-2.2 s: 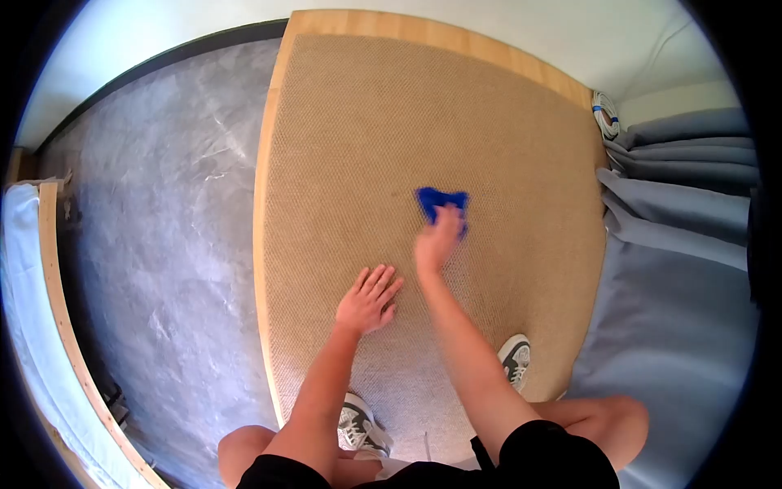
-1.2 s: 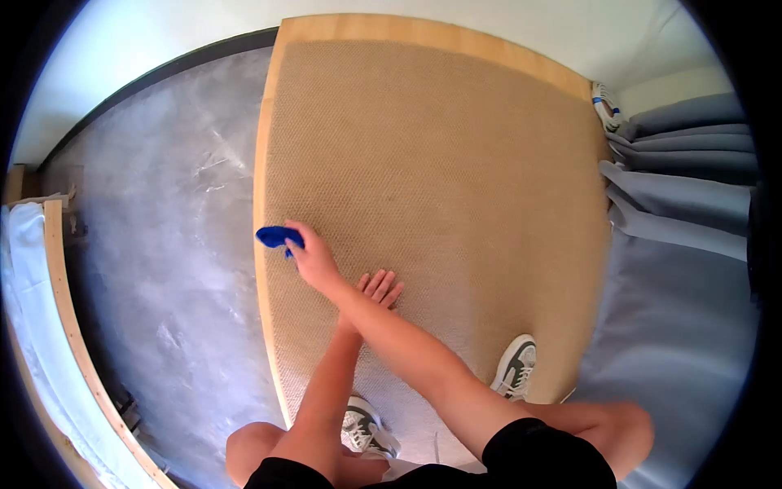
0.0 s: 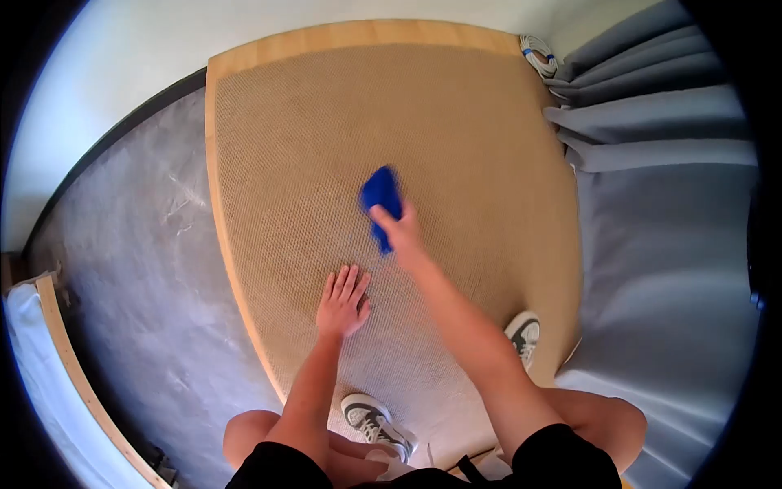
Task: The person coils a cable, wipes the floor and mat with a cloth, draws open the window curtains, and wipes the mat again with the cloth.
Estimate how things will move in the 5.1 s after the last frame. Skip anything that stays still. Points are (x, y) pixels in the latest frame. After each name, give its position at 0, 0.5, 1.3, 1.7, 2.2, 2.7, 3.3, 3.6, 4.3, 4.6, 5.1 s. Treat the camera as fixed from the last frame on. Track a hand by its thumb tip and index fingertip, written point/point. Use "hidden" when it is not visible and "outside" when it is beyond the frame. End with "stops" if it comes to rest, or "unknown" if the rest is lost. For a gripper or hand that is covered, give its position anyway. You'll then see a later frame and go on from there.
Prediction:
blue cloth: (381, 199) (250, 264) (578, 221) (554, 202) (558, 201) (539, 204) (534, 204) (457, 222) (426, 226) (426, 228) (374, 235)
left hand: (368, 303)/(367, 275) (367, 302)/(365, 274) (452, 294)/(447, 269) (452, 292)/(447, 267) (453, 293)/(446, 267) (451, 293)/(445, 268) (451, 294)/(447, 267) (452, 296)/(449, 269) (415, 292)/(405, 266) (410, 296)/(397, 271) (392, 309)/(379, 283)
right hand: (376, 209)/(382, 202) (258, 265)/(260, 248) (573, 218)/(582, 216) (547, 210)/(553, 203) (559, 203)/(558, 204) (535, 214)/(542, 201) (529, 211)/(536, 201) (462, 235)/(468, 220) (429, 242)/(433, 222) (426, 239)/(435, 222) (378, 255)/(382, 230)

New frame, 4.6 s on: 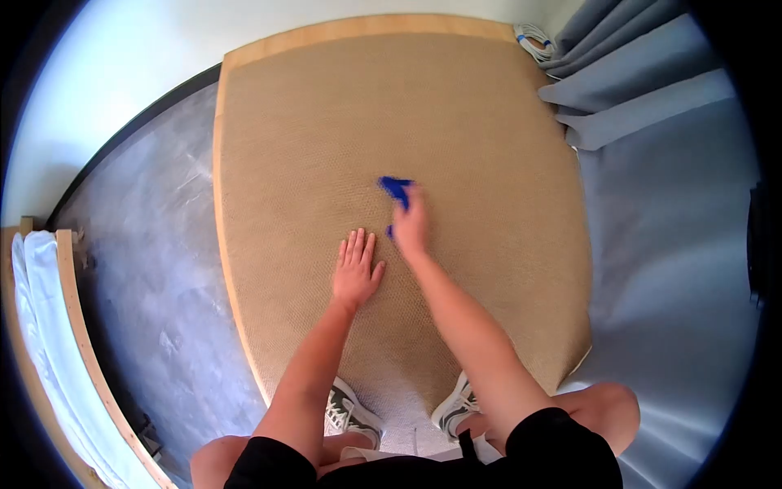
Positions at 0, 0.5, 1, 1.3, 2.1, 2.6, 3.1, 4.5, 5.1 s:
blue cloth: (396, 193) (346, 200) (358, 180) (258, 218) (207, 265) (458, 195) (579, 225) (350, 225) (340, 208)
left hand: (379, 263)/(367, 236) (360, 276)/(349, 248) (359, 275)/(348, 248) (359, 275)/(349, 248) (356, 275)/(347, 248) (361, 277)/(352, 249) (358, 275)/(347, 248) (380, 307)/(370, 280) (378, 308)/(371, 281)
right hand: (395, 204)/(407, 188) (350, 220)/(353, 194) (350, 197)/(362, 177) (264, 235)/(264, 209) (217, 271)/(212, 258) (462, 192)/(461, 192) (574, 228)/(584, 223) (354, 245)/(353, 220) (339, 229)/(341, 206)

